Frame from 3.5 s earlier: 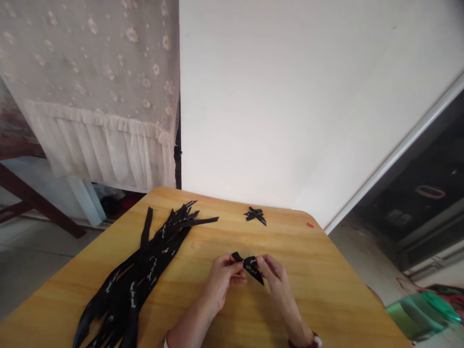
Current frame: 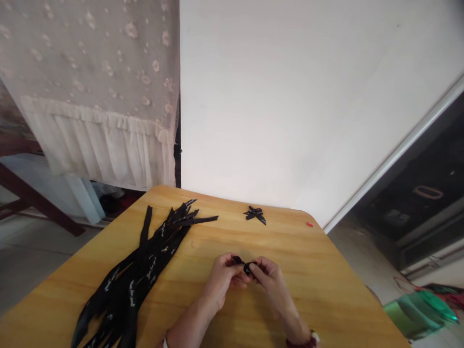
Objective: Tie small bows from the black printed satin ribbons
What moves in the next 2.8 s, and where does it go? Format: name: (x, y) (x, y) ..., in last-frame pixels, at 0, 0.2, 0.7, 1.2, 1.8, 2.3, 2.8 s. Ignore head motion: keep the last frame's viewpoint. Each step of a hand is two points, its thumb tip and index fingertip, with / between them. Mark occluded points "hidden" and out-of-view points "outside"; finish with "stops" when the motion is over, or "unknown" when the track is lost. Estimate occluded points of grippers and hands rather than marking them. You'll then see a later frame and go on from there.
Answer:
left hand: (246, 265)/(242, 263) (247, 264)/(245, 263) (242, 253)/(242, 264) (249, 265)/(246, 263) (245, 262)/(240, 262) (247, 268)/(243, 268) (243, 257)/(243, 260)

